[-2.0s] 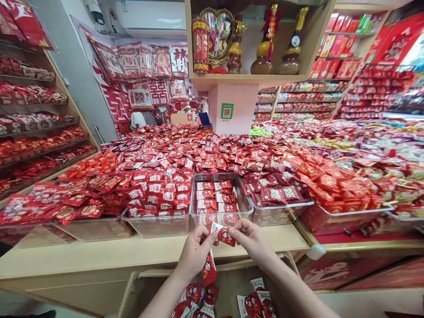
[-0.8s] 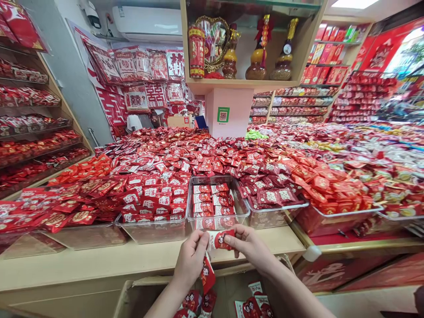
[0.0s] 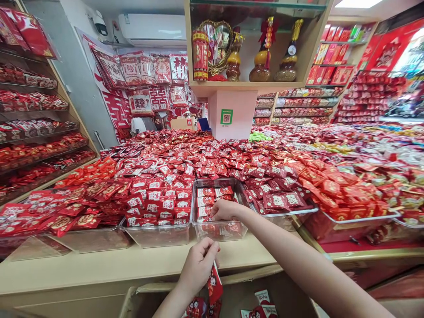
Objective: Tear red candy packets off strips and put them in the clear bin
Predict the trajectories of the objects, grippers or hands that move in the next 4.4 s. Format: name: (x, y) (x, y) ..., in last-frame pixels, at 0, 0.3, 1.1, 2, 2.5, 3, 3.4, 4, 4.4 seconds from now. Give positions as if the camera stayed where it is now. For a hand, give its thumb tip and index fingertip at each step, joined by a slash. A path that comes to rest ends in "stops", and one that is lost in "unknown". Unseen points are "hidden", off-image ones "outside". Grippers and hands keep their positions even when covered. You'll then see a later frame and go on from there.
short strip of red candy packets: (214, 284) (216, 283) (226, 258) (226, 258) (225, 259) (226, 261) (225, 252) (226, 249) (226, 248)
left hand: (217, 243)/(219, 254) (218, 242)/(219, 253) (222, 248)/(219, 240) (227, 255)/(225, 244) (225, 257)/(224, 250) (226, 257)/(224, 251) (223, 252)/(222, 244) (227, 252)/(221, 236) (225, 248)/(220, 235)
right hand: (214, 222)/(213, 220) (217, 224)/(216, 220) (231, 252)/(233, 251) (235, 242)/(233, 238) (225, 203)/(221, 205) (224, 204)/(220, 206) (222, 200)/(221, 202) (230, 252)/(233, 239) (231, 250)/(233, 242)

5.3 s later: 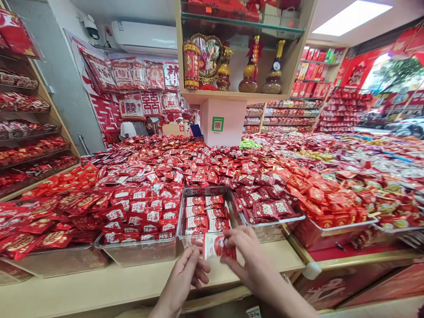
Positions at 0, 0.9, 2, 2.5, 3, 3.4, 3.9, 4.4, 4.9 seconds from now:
short strip of red candy packets: (219, 246) (215, 207) hidden hidden hidden hidden hidden hidden hidden
left hand: (198, 250)/(204, 252) (210, 263)/(211, 265) (209, 266)/(211, 265) (209, 266)/(211, 266) (211, 265)/(215, 271) (216, 270)/(217, 268) (213, 270)/(214, 271) stops
right hand: (227, 254)/(227, 249) (218, 209)/(216, 206) unknown

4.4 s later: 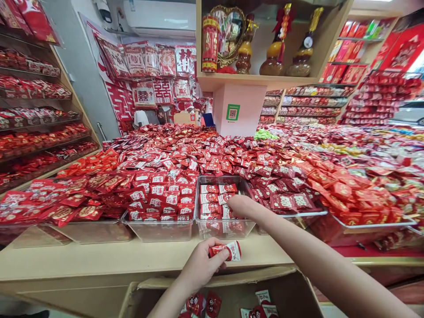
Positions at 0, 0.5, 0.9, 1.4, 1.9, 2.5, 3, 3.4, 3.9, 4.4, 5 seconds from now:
red and white candy packet: (225, 252) (226, 253) (223, 246) (226, 251) (222, 261) (223, 254) (226, 257) (228, 236) (232, 201) hidden hidden
left hand: (229, 251)/(228, 252) (229, 252)/(228, 252) (224, 244)/(227, 244) (231, 256)/(229, 250) (226, 251)/(223, 249) (225, 247)/(219, 246) (222, 246)/(217, 252) (215, 238)/(217, 244) (226, 249)/(223, 253) stops
right hand: (234, 213)/(231, 209) (232, 206)/(230, 208) (233, 227)/(232, 230) (231, 252)/(233, 249) (234, 234)/(232, 237) (233, 215)/(233, 215) (229, 261)/(228, 262) (237, 237)/(234, 235) (237, 204)/(234, 196) (238, 205)/(235, 204) (235, 212)/(232, 211)

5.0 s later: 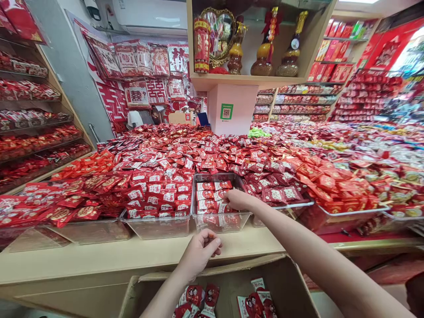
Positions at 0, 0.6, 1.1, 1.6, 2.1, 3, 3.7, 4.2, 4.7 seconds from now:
red and white candy packet: hidden hidden (225, 197) (216, 236) (215, 234) hidden hidden hidden hidden
left hand: (222, 239)/(220, 243) (223, 239)/(220, 243) (220, 236)/(220, 237) (219, 237)/(216, 230) (216, 233)/(214, 228) (222, 242)/(222, 243) stops
right hand: (230, 206)/(227, 205) (232, 211)/(230, 212) (227, 201)/(227, 201) (220, 236)/(219, 233) (222, 232)/(223, 236) (233, 183)/(231, 184) (233, 179)/(234, 181) unknown

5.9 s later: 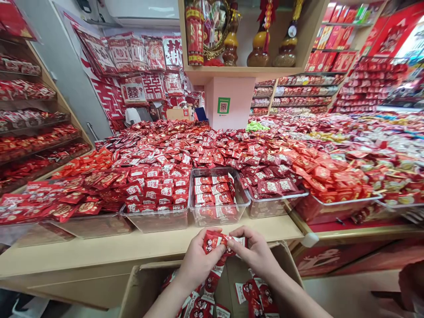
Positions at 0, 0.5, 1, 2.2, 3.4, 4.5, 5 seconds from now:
red and white candy packet: (235, 244) (228, 240) (233, 231) (236, 244) (227, 194) hidden hidden
left hand: (225, 244)/(221, 232) (224, 238)/(220, 232) (230, 245)/(227, 241) (227, 245)/(221, 246) (224, 247)/(218, 241) (221, 242)/(218, 240) (220, 243)/(213, 218)
right hand: (230, 242)/(231, 238) (228, 241)/(231, 236) (238, 227)/(240, 232) (237, 232)/(240, 241) (232, 193)/(228, 189) (229, 198)/(227, 199) (213, 234)/(215, 241)

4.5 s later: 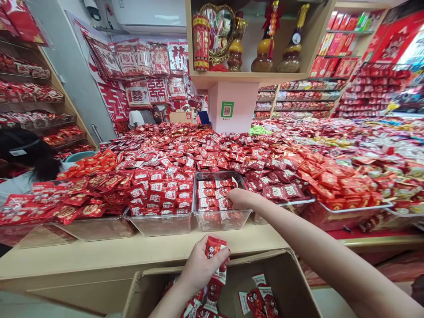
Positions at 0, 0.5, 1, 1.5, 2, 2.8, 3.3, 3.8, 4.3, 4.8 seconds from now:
long strip of red candy packets: (216, 258) (217, 259) (216, 263) (208, 268) (212, 275) (210, 275) (210, 285) (211, 284) (213, 281) (213, 273)
red and white candy packet: hidden (218, 241) (223, 235) (219, 234) (224, 236) (233, 192) (224, 198) (224, 199) (224, 202) (225, 204)
left hand: (227, 249)/(223, 247) (226, 250)/(218, 223) (221, 238)/(221, 237) (213, 232)/(218, 233) (224, 241)/(225, 234) (215, 238)/(217, 235) (221, 242)/(222, 244) (221, 243)/(223, 245) (222, 243)/(224, 246) (216, 237)/(222, 243)
right hand: (234, 203)/(232, 204) (219, 240)/(221, 248) (230, 228)/(230, 235) (229, 249)/(219, 243) (226, 240)/(225, 236) (233, 197)/(229, 191) (233, 196)/(228, 192) (228, 199)/(230, 197) (229, 196)/(230, 197) (227, 193)/(229, 195)

